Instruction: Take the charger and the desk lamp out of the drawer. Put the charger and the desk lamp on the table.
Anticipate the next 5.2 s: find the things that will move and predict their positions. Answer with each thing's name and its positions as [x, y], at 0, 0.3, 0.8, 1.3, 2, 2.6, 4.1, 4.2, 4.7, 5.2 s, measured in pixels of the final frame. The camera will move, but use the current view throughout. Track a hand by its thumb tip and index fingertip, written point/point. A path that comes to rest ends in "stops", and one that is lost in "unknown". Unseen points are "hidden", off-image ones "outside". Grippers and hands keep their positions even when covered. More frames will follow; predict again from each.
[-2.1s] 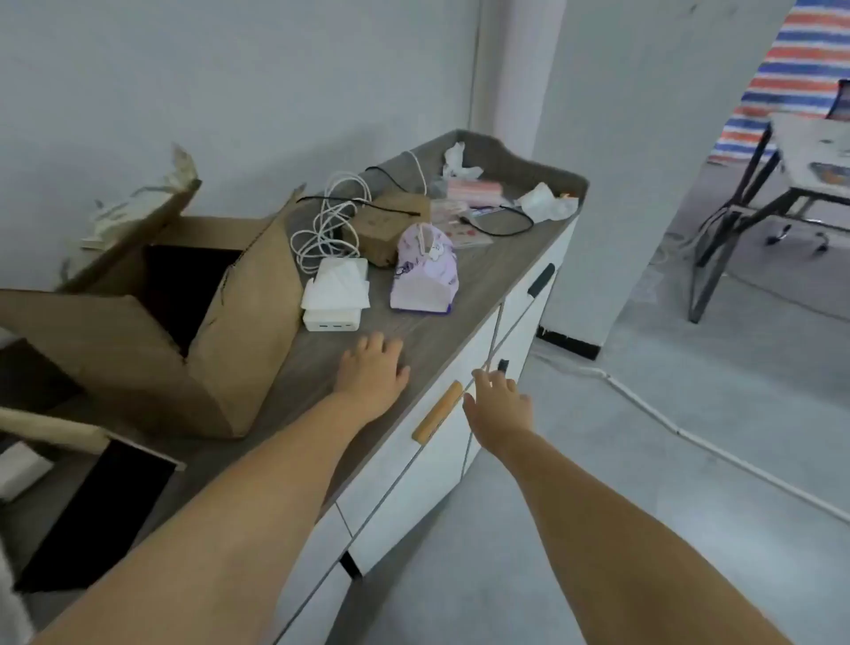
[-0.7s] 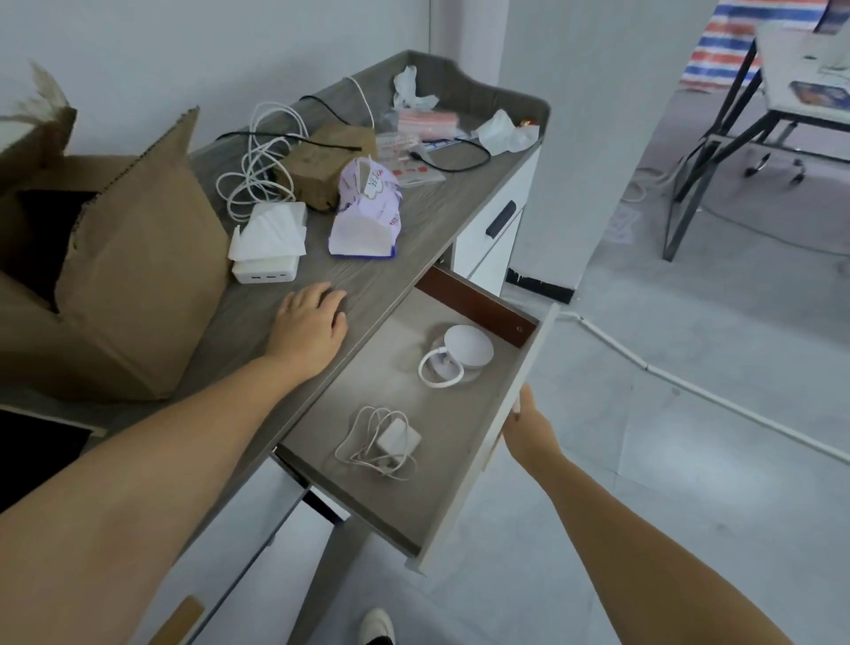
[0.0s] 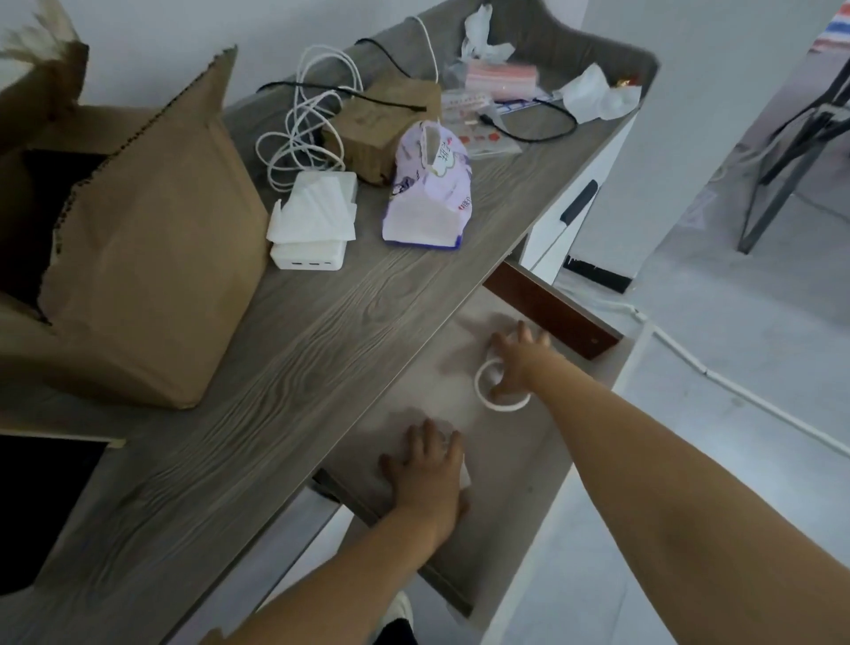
white drawer with wooden handle: [485, 446] [485, 446] [485, 446] [468, 439] [431, 394] [429, 377] hidden hidden hidden hidden
white charger with cable: [454, 472] [450, 478] [488, 404] [441, 298] [437, 294] [585, 282] outside outside outside outside
white gooseneck desk lamp: [502, 380] [505, 382] [545, 335] [598, 499] [490, 402] [666, 365] outside outside outside outside
left hand: [460, 494]/[455, 432] [444, 500]/[444, 447] [500, 437]/[473, 380] [448, 324]/[429, 274] [445, 315]/[427, 277] [574, 312]/[573, 269] outside outside outside outside
right hand: [488, 396]/[491, 333] [495, 392]/[505, 340] [524, 335]/[559, 280] [577, 475]/[584, 472] [467, 370]/[484, 377] [638, 337]/[685, 326] outside outside outside outside

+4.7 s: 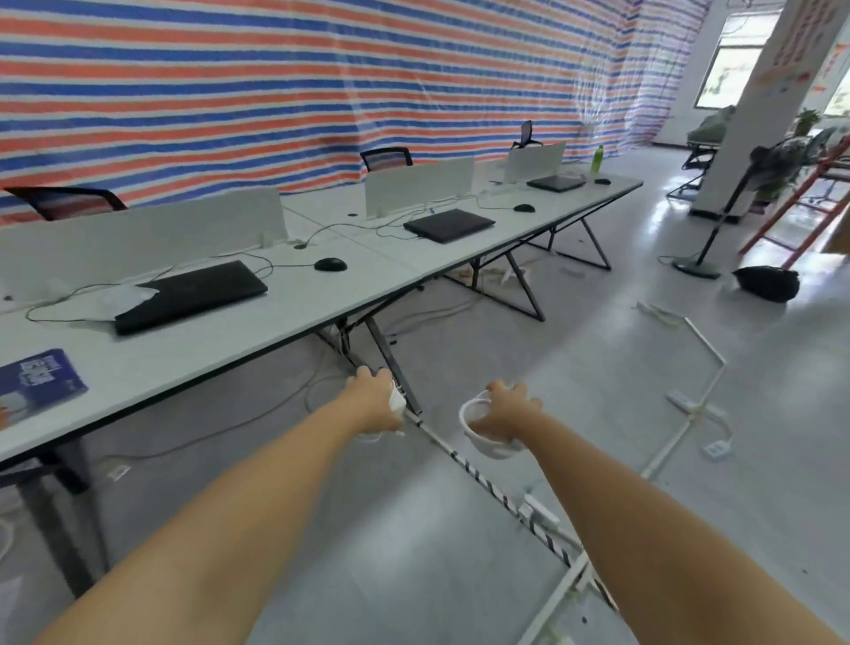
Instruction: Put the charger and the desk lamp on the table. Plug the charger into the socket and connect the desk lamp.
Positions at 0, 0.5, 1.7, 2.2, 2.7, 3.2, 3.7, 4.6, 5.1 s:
white charger with cable: [396, 403] [463, 284] [556, 204] [580, 195] [565, 185] [541, 184] [526, 196] [525, 192] [523, 189]
white gooseneck desk lamp: [486, 427] [514, 305] [585, 215] [608, 200] [590, 185] [562, 176] [543, 186] [546, 171] [546, 171]
left hand: [401, 422]/[383, 389] [465, 298]/[457, 280] [556, 210]/[550, 204] [581, 201]/[574, 195] [566, 189]/[559, 186] [544, 187]/[535, 185] [529, 198]/[519, 196] [521, 200]/[514, 197] [517, 194]/[518, 194]
right hand: [468, 420]/[491, 394] [503, 302]/[520, 295] [576, 213]/[587, 212] [599, 201]/[607, 200] [583, 187]/[587, 184] [556, 180]/[555, 179] [539, 193]/[535, 191] [531, 192]/[522, 193] [526, 190]/[518, 189]

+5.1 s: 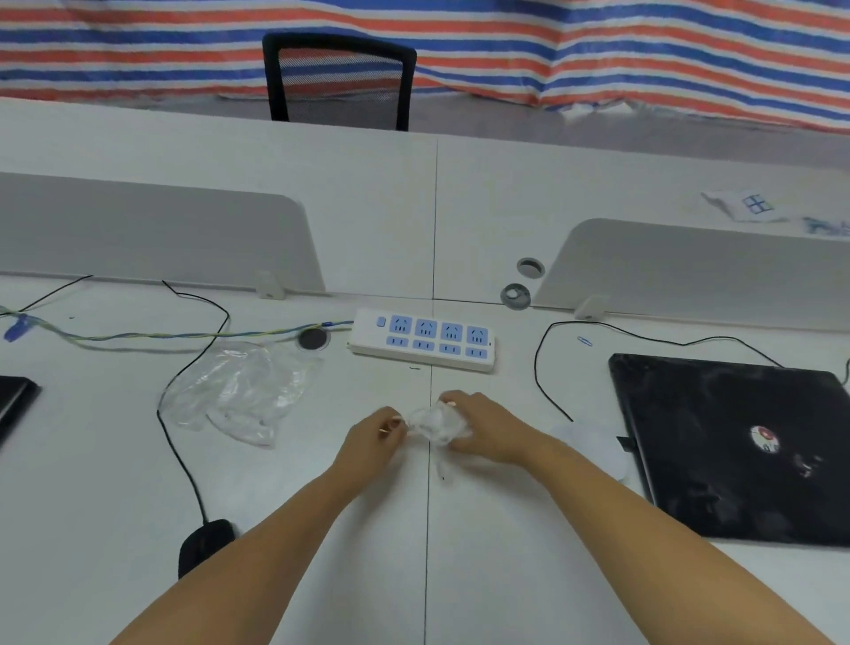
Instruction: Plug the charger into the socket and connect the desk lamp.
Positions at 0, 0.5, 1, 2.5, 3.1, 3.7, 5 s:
white charger with cable: [441, 423] [481, 405] [528, 384] [452, 340] stops
white gooseneck desk lamp: [591, 452] [591, 452] [591, 452] [591, 452] [591, 452] [577, 468] [676, 520]
left hand: [401, 426]/[403, 432] [389, 401]/[396, 405] [312, 421]/[331, 423] [419, 404]/[415, 394] [473, 411]/[483, 429] [504, 452]/[507, 476] [554, 437]/[540, 471]
right hand: [442, 442]/[436, 403] [464, 409]/[461, 398] [535, 392]/[532, 368] [456, 345]/[458, 330] [574, 393]/[555, 372] [555, 488]/[567, 409] [566, 499]/[596, 405]

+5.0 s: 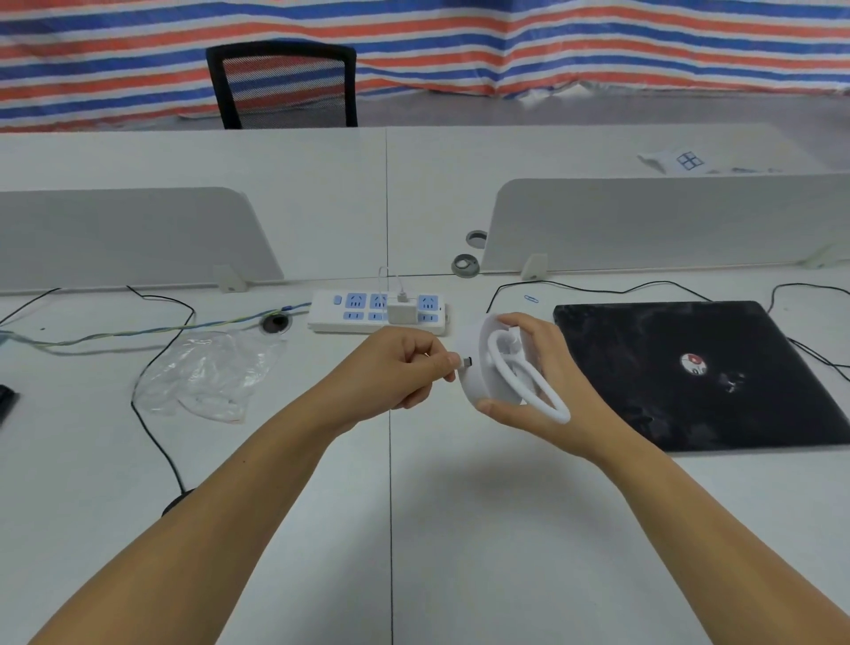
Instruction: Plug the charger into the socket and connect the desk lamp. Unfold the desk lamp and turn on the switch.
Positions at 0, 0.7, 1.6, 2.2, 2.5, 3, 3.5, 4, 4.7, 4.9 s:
white gooseneck desk lamp: [507, 368] [497, 364] [488, 391] [492, 404] [489, 406] [496, 365] [516, 346] [530, 333] [516, 329] [516, 329]
left hand: [460, 353]/[449, 383] [459, 347]/[445, 373] [438, 385]/[439, 370] [501, 434]/[482, 377] [516, 426]/[501, 370] [517, 424]/[493, 365] [513, 419]/[485, 361] stops
right hand: [478, 407]/[497, 325] [478, 394]/[500, 305] [484, 416]/[506, 360] [499, 423]/[510, 368] [496, 406]/[503, 369] [498, 340]/[484, 294] [541, 322]/[514, 269] [604, 276]/[574, 317] [586, 267]/[550, 308] [587, 265]/[552, 306]

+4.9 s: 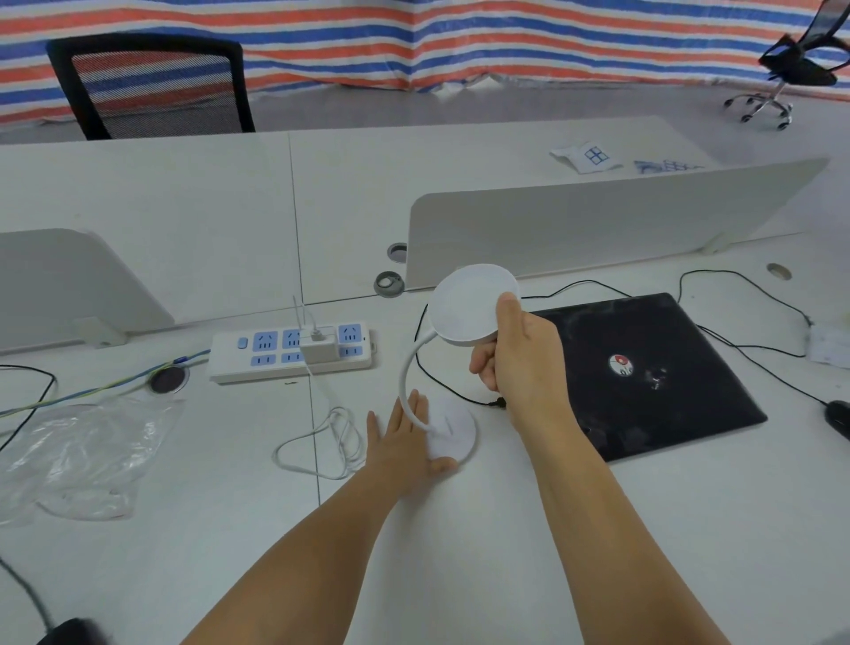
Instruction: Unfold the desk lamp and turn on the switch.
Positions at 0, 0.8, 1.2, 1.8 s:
left hand: [453, 455]/[418, 391] [428, 540]/[418, 498] stops
right hand: [509, 297]/[476, 347] [480, 532]/[477, 515] [477, 480]/[477, 437] [479, 460]/[467, 408]

